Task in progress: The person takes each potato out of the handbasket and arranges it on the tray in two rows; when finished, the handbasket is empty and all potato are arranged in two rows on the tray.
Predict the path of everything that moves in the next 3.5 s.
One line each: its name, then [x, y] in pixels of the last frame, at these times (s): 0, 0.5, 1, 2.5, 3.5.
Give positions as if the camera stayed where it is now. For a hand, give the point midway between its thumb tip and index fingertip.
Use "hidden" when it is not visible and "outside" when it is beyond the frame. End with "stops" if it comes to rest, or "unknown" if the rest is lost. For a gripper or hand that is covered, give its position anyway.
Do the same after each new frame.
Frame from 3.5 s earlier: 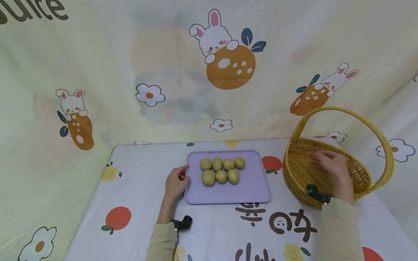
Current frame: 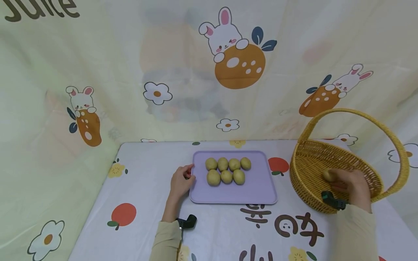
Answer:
small yellow potato: hidden hidden [320, 165] [264, 170] [252, 174]

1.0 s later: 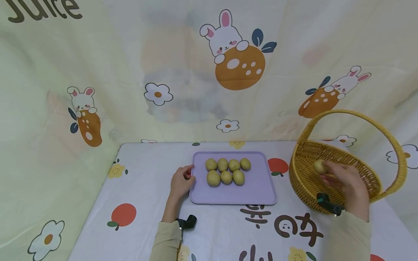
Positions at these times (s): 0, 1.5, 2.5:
small yellow potato: [319, 166] [264, 170] [252, 174]
right hand: [323, 163] [271, 166] [262, 169]

